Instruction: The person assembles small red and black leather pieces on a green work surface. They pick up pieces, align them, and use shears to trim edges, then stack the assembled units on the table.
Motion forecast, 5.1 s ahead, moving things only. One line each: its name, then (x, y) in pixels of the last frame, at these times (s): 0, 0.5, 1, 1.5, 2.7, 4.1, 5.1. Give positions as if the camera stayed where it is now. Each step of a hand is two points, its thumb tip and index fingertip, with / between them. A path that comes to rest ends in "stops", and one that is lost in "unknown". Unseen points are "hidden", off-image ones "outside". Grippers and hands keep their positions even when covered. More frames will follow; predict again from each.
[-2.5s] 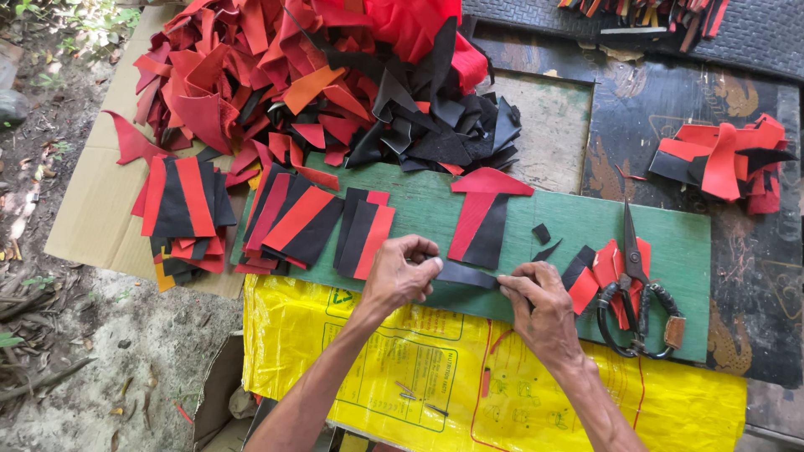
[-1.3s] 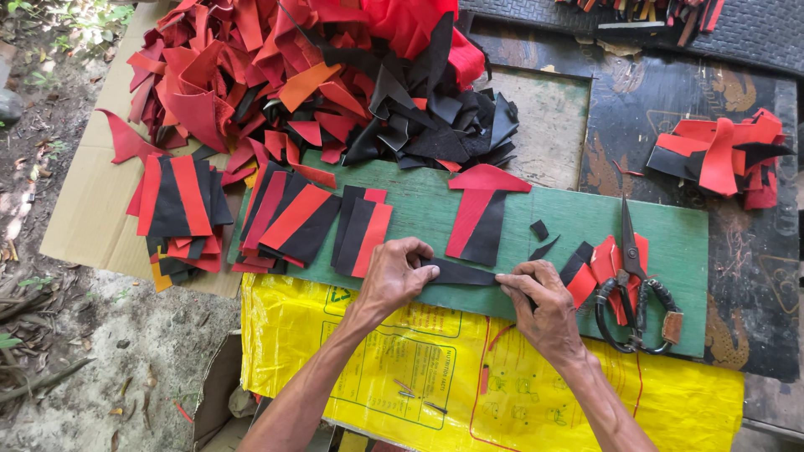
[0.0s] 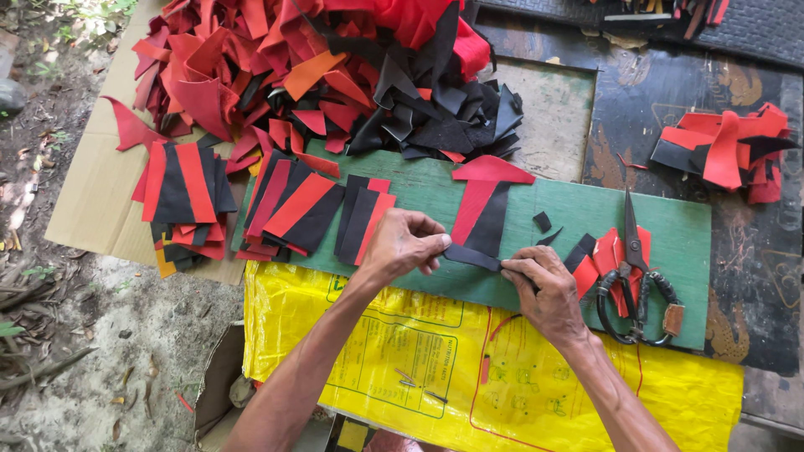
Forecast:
left hand: (446, 237)/(443, 237) (440, 259)/(433, 245) (438, 247)/(439, 240) (440, 246)/(438, 240) (440, 249)/(437, 242) (434, 250)/(429, 228) (457, 294)/(473, 268)

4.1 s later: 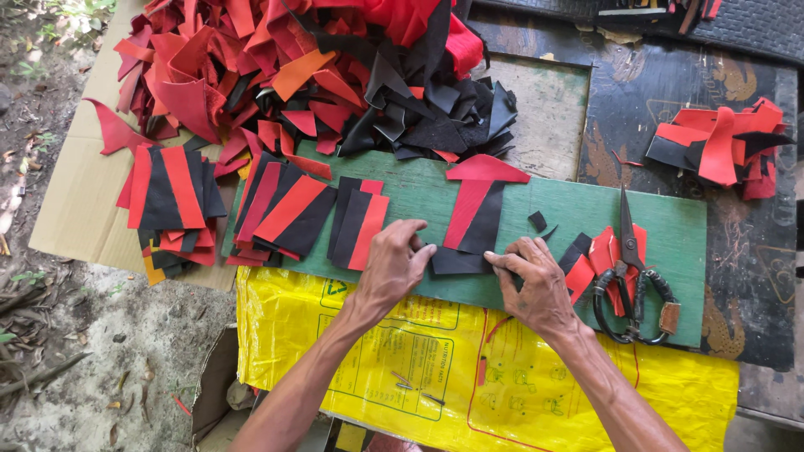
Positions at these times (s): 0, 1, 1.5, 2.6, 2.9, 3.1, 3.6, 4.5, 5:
black tapered leather strip: (460, 262) (472, 260) (497, 261) (506, 273) (445, 278) (448, 278) (453, 273) (474, 303) (497, 283)
metal shears: (629, 266) (629, 266) (629, 266) (629, 266) (632, 262) (631, 264) (600, 368) (525, 357) (563, 364)
left hand: (430, 247)/(424, 224) (453, 290)/(469, 265) (491, 263)/(483, 256) (492, 272)/(490, 250) (469, 262)/(458, 244) (469, 261)/(458, 246) (479, 252)/(463, 237) (508, 288)/(494, 268) (476, 284)/(474, 263)
right hand: (498, 267)/(490, 256) (504, 265)/(508, 255) (508, 263)/(510, 250) (536, 288)/(548, 267) (621, 314)/(656, 281) (626, 319)/(659, 284) (575, 399)/(577, 389) (511, 382)/(512, 383) (539, 377)/(535, 386)

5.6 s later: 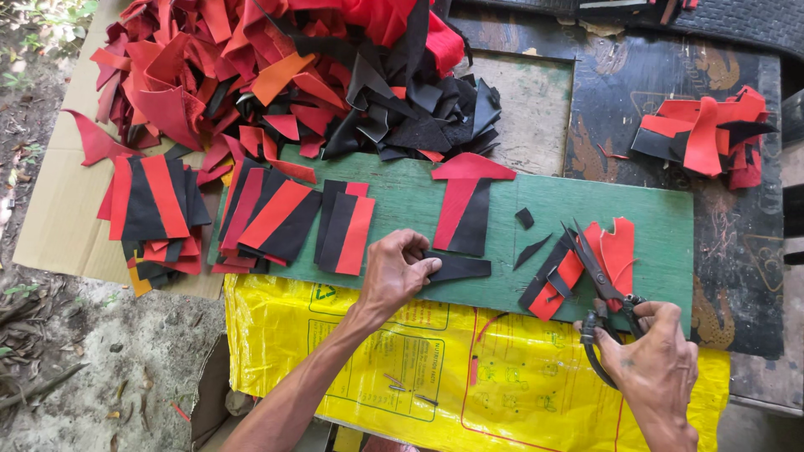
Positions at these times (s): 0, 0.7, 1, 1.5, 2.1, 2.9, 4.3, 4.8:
red and black leather panel: (462, 217) (462, 217) (462, 217) (462, 217) (462, 217) (462, 217) (564, 176) (670, 133)
left hand: (437, 262)/(428, 250) (430, 284)/(424, 239) (432, 281)/(423, 239) (430, 281)/(424, 237) (428, 281)/(422, 236) (419, 232)/(414, 211) (421, 204)/(416, 181) (419, 205)/(416, 183)
right hand: (588, 330)/(646, 310) (490, 280)/(487, 260) (487, 276)/(489, 258) (487, 276)/(490, 258) (499, 267)/(491, 252) (496, 263)/(493, 250) (615, 162)/(612, 147) (717, 142)/(727, 139)

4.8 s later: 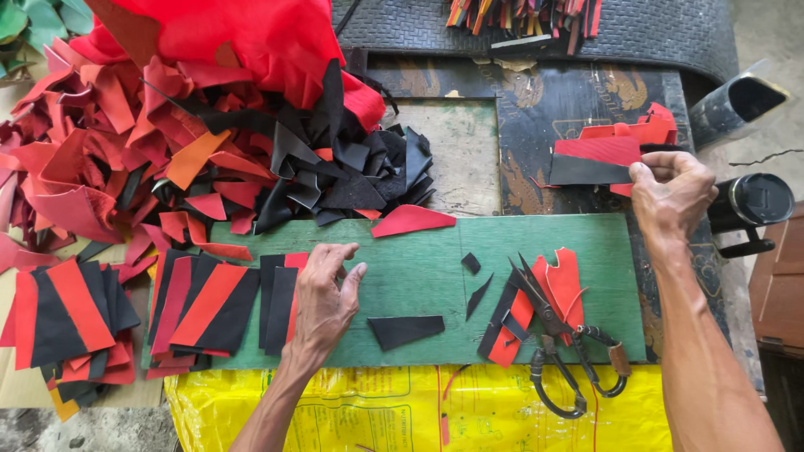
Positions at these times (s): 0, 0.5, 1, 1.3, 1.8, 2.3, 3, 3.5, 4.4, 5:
black tapered leather strip: (406, 330) (406, 330) (410, 330) (424, 283) (593, 153) (598, 162) (558, 171) (518, 157) (582, 268) (588, 268)
red and black leather panel: (594, 161) (604, 163) (604, 163) (604, 163) (604, 163) (604, 163) (601, 164) (569, 143) (618, 274) (671, 283)
red curved leather piece: (412, 221) (412, 221) (405, 219) (471, 190) (676, 196) (668, 188) (622, 212) (556, 281) (674, 295) (722, 320)
left hand: (360, 268)/(354, 245) (385, 342)/(371, 303) (394, 343)/(385, 325) (404, 292)/(410, 272) (578, 127)/(587, 115) (590, 143)/(596, 120) (562, 157)/(566, 132) (527, 138)/(526, 123) (594, 248)/(596, 232) (595, 251)/(596, 227)
right hand: (636, 166)/(644, 162) (512, 209)/(510, 204) (421, 213)/(427, 205) (494, 204)/(494, 175) (678, 213)/(690, 202) (666, 205)/(679, 199) (626, 222)/(628, 223) (567, 282)/(569, 268) (675, 294)/(676, 289) (715, 318)/(730, 319)

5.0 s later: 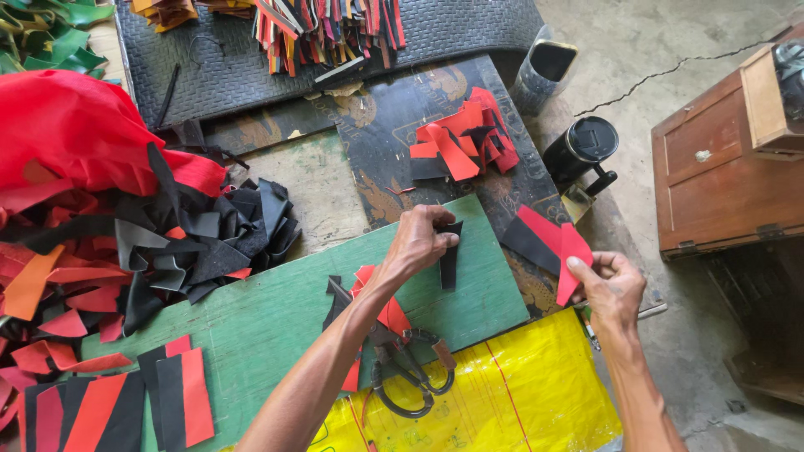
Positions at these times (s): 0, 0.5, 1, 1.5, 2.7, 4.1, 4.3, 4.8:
black tapered leather strip: (450, 255) (423, 253) (433, 312) (387, 279) (348, 140) hidden (336, 139) hidden
red and black leather panel: (535, 240) (542, 221) (486, 227) (488, 214) (358, 103) (360, 106) (355, 106) (367, 103)
red curved leather piece: (573, 260) (583, 233) (519, 231) (525, 202) (393, 61) (351, 58) (348, 67) (371, 73)
left hand: (454, 237)/(451, 215) (418, 238)/(420, 218) (428, 305)/(438, 283) (382, 256)/(382, 238) (343, 107)/(334, 121) (345, 108)/(332, 121) (329, 117)/(331, 116) (365, 130)/(330, 94)
right hand: (573, 259)/(586, 255) (587, 235)/(601, 219) (527, 230)/(537, 218) (535, 210)/(538, 191) (422, 72)/(426, 63) (389, 112)/(379, 95) (388, 114)/(376, 98) (403, 99)/(403, 75)

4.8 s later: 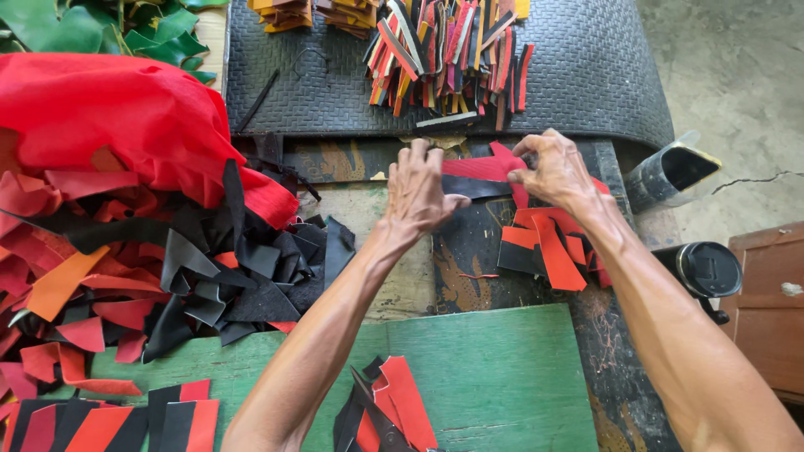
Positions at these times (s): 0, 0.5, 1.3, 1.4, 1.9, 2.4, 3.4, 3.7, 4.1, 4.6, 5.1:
black tapered leather strip: hidden hidden (453, 177) (442, 180) (442, 184) (445, 192) (443, 175) stops
red and black leather panel: (476, 177) (495, 175) (494, 172) (478, 173) (470, 173) (468, 176) (467, 174) (465, 173) (491, 176) stops
red curved leather piece: (513, 171) (524, 167) (534, 160) stops
left hand: (464, 204)/(437, 156) (479, 203)/(480, 169) (441, 147)/(466, 133) (429, 151)/(451, 143) (436, 166)/(442, 144) (432, 170)/(441, 149) (446, 208)/(439, 142) (447, 205)/(443, 143) (439, 185)/(426, 148) (544, 244)/(522, 232) (561, 268)/(538, 246)
right hand: (510, 175)/(518, 151) (533, 161)/(532, 146) (521, 163)/(516, 151) (499, 179)/(493, 161) (490, 195)/(465, 160) (489, 198)/(466, 162) (471, 187)/(470, 162) (465, 190)/(469, 164) (710, 170)/(704, 162) (602, 271)/(610, 264) (584, 271)/(586, 258)

